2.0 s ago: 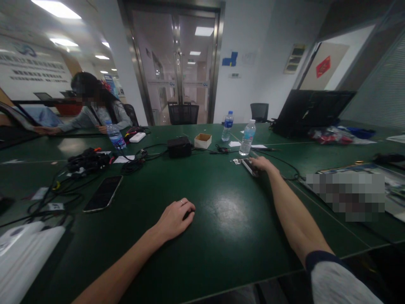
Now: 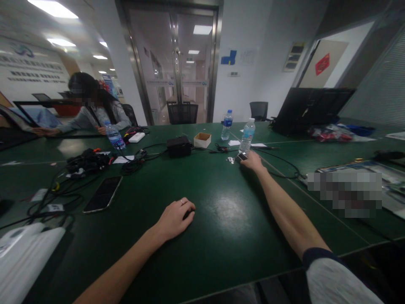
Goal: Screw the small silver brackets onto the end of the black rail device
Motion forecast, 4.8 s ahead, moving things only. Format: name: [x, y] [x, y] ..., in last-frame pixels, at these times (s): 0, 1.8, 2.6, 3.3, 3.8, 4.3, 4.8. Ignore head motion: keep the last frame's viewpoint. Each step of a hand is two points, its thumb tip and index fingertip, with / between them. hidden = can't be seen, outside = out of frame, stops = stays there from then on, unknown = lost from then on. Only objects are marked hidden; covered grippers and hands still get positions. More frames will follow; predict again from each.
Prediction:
black rail device with silver frame: [244, 158] [248, 160] hidden [245, 157] [211, 198] [201, 226] [201, 226]
left hand: [193, 214]/[196, 210] [193, 214]/[195, 211] [193, 214]/[195, 210] [193, 214]/[196, 210] [191, 205]/[189, 199] [188, 205]/[190, 205] [190, 206]/[192, 207]
right hand: [241, 162]/[246, 155] [246, 155]/[244, 157] unknown

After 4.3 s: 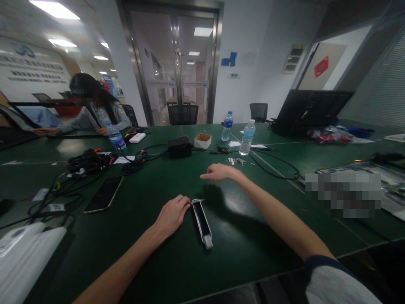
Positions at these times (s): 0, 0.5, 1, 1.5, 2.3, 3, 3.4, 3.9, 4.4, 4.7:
small silver bracket plate: [231, 160] [231, 160] [223, 170] [214, 182] [214, 187] stops
small silver hinge bracket: [241, 161] hidden hidden hidden [220, 187] stops
right hand: [201, 179]/[210, 179] [238, 163]/[243, 159] [227, 161]/[231, 156] [212, 185]/[210, 178] [222, 185]/[218, 177] [215, 172]/[208, 173] [226, 186]/[218, 182] [229, 184]/[223, 178] [226, 184]/[223, 184] [227, 179]/[225, 181]

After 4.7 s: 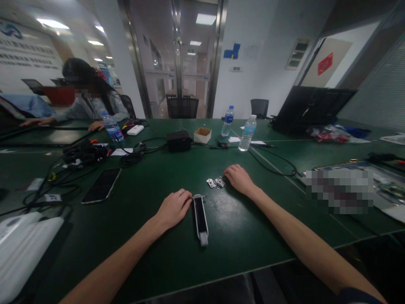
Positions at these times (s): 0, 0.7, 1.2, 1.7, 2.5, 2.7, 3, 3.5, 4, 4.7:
right hand: [225, 174]/[224, 175] [222, 177]/[220, 178] [212, 188]/[208, 189] [211, 196]/[207, 196] [207, 200]/[205, 198] [206, 200]/[205, 198] [204, 200]/[204, 199] [207, 200]/[206, 198] [218, 182]/[214, 182] [220, 188]/[217, 187]

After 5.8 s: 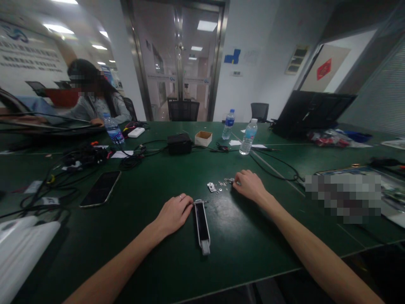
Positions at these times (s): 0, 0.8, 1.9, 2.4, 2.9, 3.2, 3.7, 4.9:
right hand: [235, 181]/[236, 182] [220, 197]/[221, 198] [209, 205]/[209, 202] [209, 206]/[209, 203] [209, 206]/[209, 203] [206, 206]/[207, 203] [214, 198]/[212, 193] [227, 184]/[227, 185]

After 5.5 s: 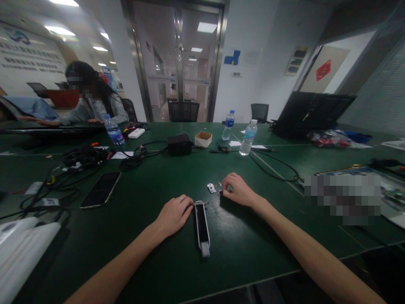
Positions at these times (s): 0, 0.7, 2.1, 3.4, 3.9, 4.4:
right hand: [223, 191]/[225, 192] [209, 207]/[207, 203] [228, 185]/[224, 183] [211, 203]/[211, 204] [210, 206]/[210, 205] [208, 207]/[207, 203]

